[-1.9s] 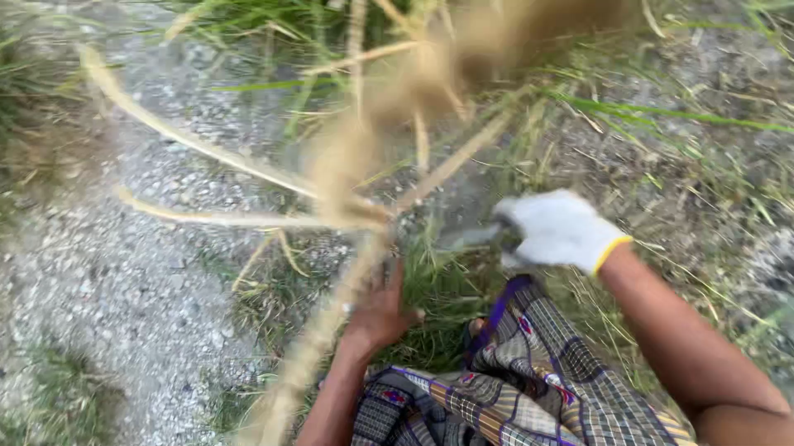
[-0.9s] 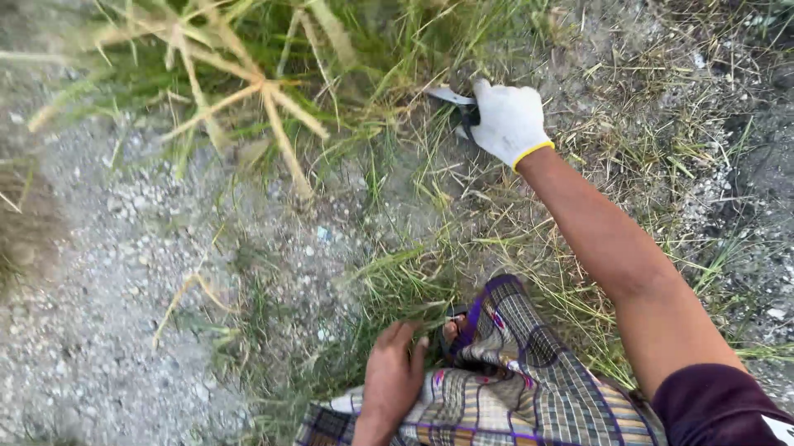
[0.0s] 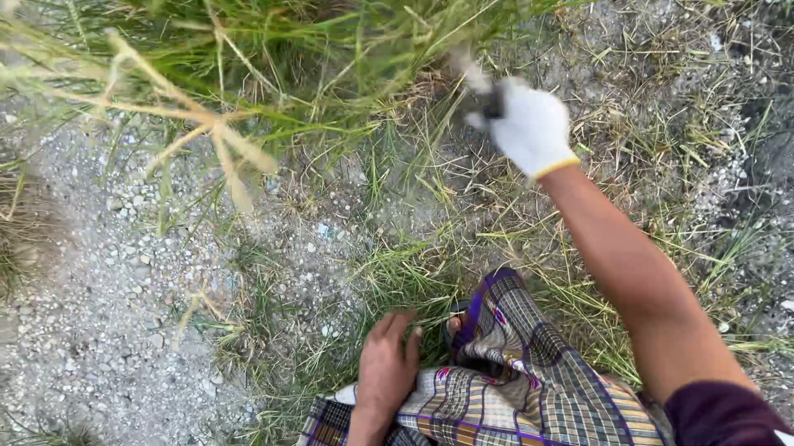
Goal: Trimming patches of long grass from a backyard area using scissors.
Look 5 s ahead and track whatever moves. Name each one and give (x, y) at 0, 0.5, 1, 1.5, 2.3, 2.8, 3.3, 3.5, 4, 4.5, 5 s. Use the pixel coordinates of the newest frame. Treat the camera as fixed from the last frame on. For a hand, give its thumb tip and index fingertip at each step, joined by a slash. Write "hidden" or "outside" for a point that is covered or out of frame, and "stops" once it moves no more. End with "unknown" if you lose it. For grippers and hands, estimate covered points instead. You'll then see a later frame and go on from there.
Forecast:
black-handled scissors: (484, 89) (616, 165) (544, 157) (518, 150) (467, 135) (450, 118) (441, 118) (448, 111) (463, 137) (480, 131) (435, 121)
bunch of long green grass: hidden hidden hidden (340, 48) (327, 51) (318, 62) (311, 61) (310, 52) (278, 62) (268, 81) (276, 77)
left hand: (415, 331)/(416, 316) (413, 175)/(428, 149) (424, 112)/(452, 99) (434, 92)/(436, 74) (423, 80)/(421, 84) (417, 81)/(414, 82) (411, 63)/(399, 72) (418, 63)/(411, 73) (377, 75)/(393, 70) (402, 101)/(396, 90) (378, 100)/(386, 89)
right hand: (462, 118)/(496, 103) (588, 166)/(607, 166) (532, 191)/(571, 164) (509, 180)/(538, 152) (453, 159)/(485, 143) (443, 122)/(470, 111) (433, 123)/(466, 96) (436, 121)/(466, 104) (462, 151)/(476, 138) (461, 147)/(489, 135) (443, 136)/(449, 118)

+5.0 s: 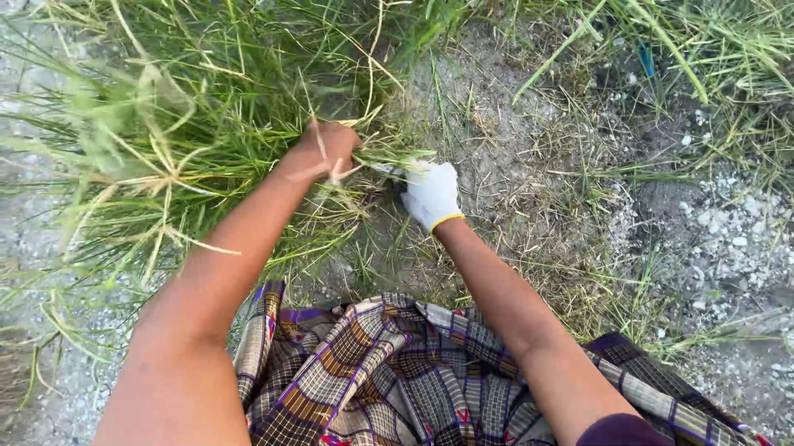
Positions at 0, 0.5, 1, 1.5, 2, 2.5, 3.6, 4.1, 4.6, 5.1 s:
black-handled scissors: (397, 177) (430, 185) (392, 211) (397, 216) (387, 224) (433, 220) (466, 188) (465, 115) (450, 58) (467, 43)
bunch of long green grass: (248, 151) (252, 196) (244, 180) (247, 177) (242, 180) (262, 143) hidden (629, 156) stops
left hand: (344, 162)/(351, 152) (363, 239)/(356, 200) (338, 196)/(355, 187) (338, 189)/(354, 186) (339, 193)/(349, 192) (386, 136)/(387, 126) (342, 36)/(346, 21) (292, 100)/(290, 69) (298, 105)/(300, 64) (281, 129)/(289, 83)
right hand: (406, 190)/(410, 173) (435, 198)/(449, 178) (410, 226)/(411, 204) (405, 228)/(413, 217) (392, 235)/(397, 219) (453, 227)/(455, 223) (470, 221)/(479, 193) (470, 128)/(482, 108) (443, 81)/(474, 63) (451, 66)/(485, 49)

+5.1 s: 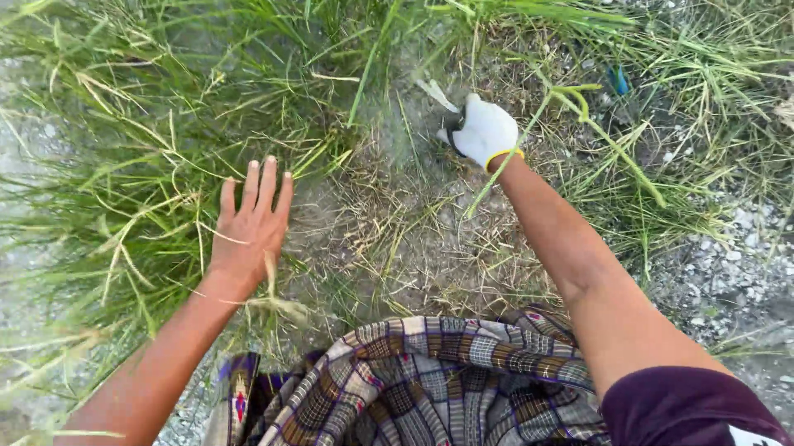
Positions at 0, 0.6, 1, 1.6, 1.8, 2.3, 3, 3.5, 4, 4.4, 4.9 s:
black-handled scissors: (452, 111) (435, 185) (421, 189) (415, 198) (425, 199) (456, 190) (460, 184) (342, 253) (330, 251) (338, 245) (302, 228)
bunch of long green grass: hidden hidden hidden hidden hidden hidden hidden (166, 203) (191, 220) (151, 223) (150, 203)
left hand: (280, 217)/(285, 175) (342, 259)/(330, 228) (326, 258)/(317, 230) (318, 268)/(308, 244) (320, 268)/(309, 241) (317, 276)/(301, 251) (253, 267)/(265, 238) (249, 238)/(269, 213) (289, 242)/(296, 235) (268, 236)/(261, 206) (236, 199)/(235, 203)
right hand: (439, 134)/(469, 114) (442, 198)/(456, 179) (427, 206)/(438, 193) (421, 208)/(430, 198) (419, 219)/(438, 205) (458, 210)/(474, 185) (457, 197)/(479, 185) (352, 265)/(359, 243) (345, 266)/(348, 246) (341, 261)/(355, 238) (299, 252)/(319, 219)

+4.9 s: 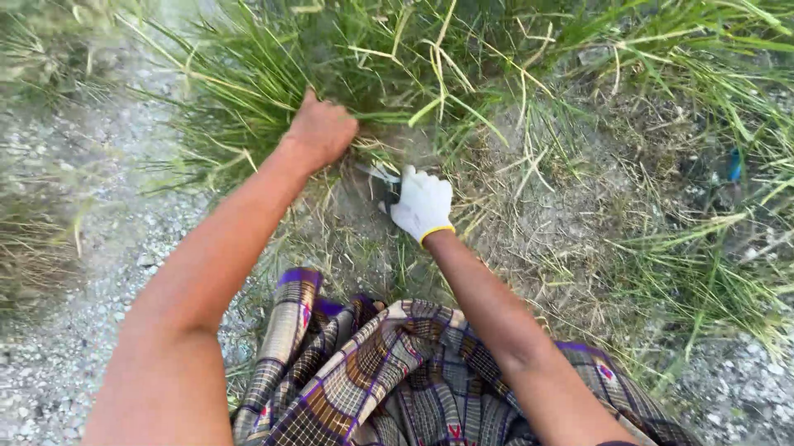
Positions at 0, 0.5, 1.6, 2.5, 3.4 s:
black-handled scissors: (392, 183) (388, 175) (379, 173) (377, 166) (374, 160)
left hand: (341, 134)/(337, 138) (335, 147)/(341, 143) (348, 155)/(363, 148) (316, 133)/(334, 101) (346, 144)/(344, 131)
right hand: (382, 205)/(410, 180) (381, 191)/(395, 168) (393, 171)/(398, 166) (395, 165)/(402, 169) (385, 171)/(395, 165)

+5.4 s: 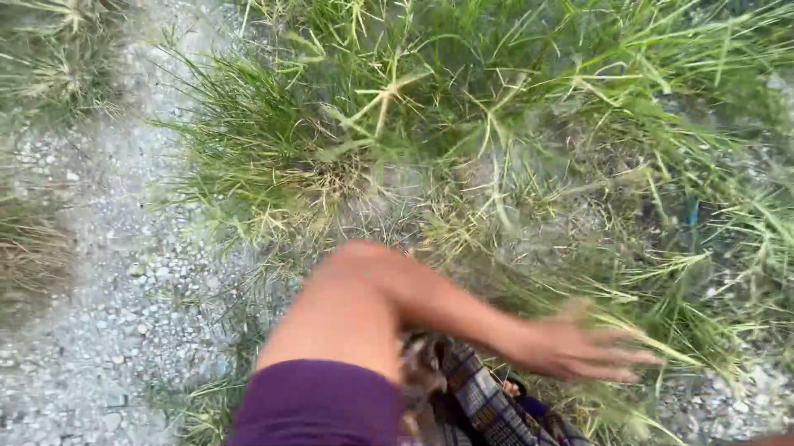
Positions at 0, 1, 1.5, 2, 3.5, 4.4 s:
black-handled scissors: hidden (361, 184) (367, 177) (389, 185) (347, 184) (363, 191)
bunch of grass with pale stems: hidden (278, 131) (284, 137) (295, 153) (297, 154) (245, 128)
left hand: (590, 386)/(636, 382) (320, 166)/(323, 160) (331, 154)/(333, 156) (332, 172)/(317, 155) (321, 169)/(314, 150) (267, 133)/(262, 121)
right hand: (696, 285)/(724, 251) (362, 202)/(380, 177) (361, 193)/(381, 179) (390, 199)/(404, 180) (345, 184)/(364, 168) (361, 205)/(382, 189)

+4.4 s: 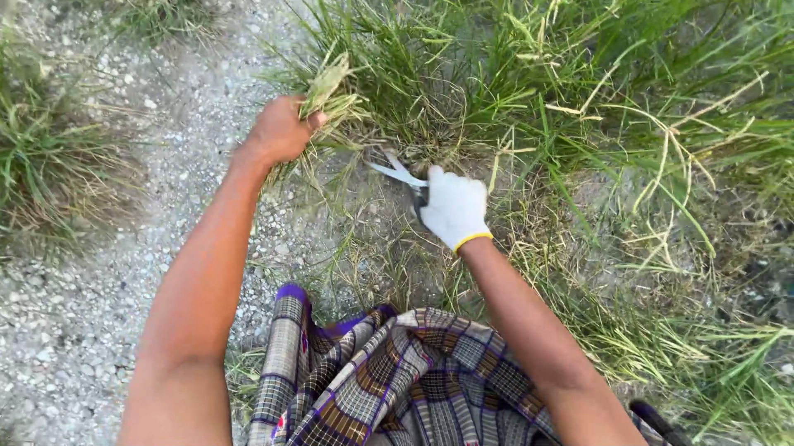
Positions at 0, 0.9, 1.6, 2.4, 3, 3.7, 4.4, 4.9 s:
black-handled scissors: (416, 185) (393, 175) (380, 169) (481, 222) (563, 265) (607, 239) (438, 255) (429, 284)
bunch of grass with pale stems: (304, 111) (326, 114) (346, 130) (381, 143) (445, 270) (488, 259) stops
left hand: (325, 118)/(321, 105) (334, 113)/(333, 116) (359, 142)/(359, 139) (370, 153)/(359, 145) (435, 274)/(440, 268) (459, 266)/(455, 248) (466, 305)/(445, 225) (462, 321)/(446, 253)
right hand: (413, 199)/(435, 184) (388, 190)/(412, 179) (381, 181)/(398, 171) (357, 189)/(370, 163) (575, 282)/(586, 267) (591, 262)/(614, 255) (451, 285)/(457, 260) (443, 317)/(437, 278)

